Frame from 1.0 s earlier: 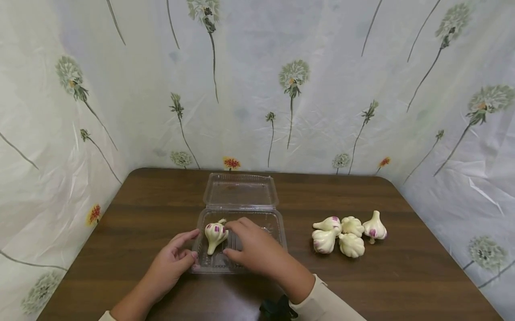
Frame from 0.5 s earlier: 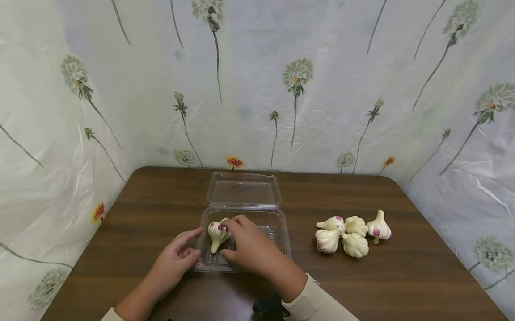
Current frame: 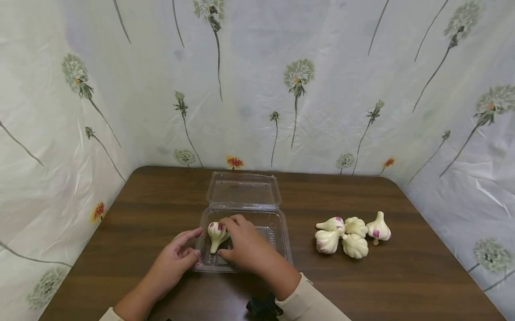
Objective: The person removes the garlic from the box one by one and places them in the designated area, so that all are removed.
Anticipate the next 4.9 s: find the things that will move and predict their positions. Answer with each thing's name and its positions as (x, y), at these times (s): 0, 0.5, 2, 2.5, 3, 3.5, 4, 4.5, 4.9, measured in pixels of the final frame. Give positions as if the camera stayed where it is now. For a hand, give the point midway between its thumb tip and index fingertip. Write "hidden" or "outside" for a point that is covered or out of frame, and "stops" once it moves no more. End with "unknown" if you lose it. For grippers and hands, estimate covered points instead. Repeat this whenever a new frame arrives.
white garlic bulb with purple marks: (217, 233) (217, 234) (216, 237) (220, 234) (228, 231) (237, 231) (248, 227) (257, 226) (263, 224)
right hand: (229, 233) (230, 232) (228, 232) (231, 229) (239, 226) (248, 226) (258, 222) (267, 221) (274, 219)

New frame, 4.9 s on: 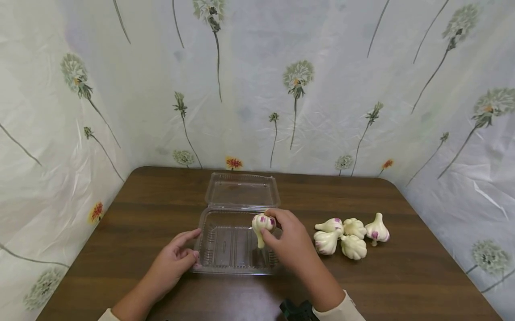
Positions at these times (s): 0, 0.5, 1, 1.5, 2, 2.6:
white garlic bulb with purple marks: (262, 225) (271, 225) (276, 231) (291, 234) (316, 231) (363, 235)
right hand: (273, 220) (281, 220) (286, 226) (301, 229) (325, 225) (368, 228)

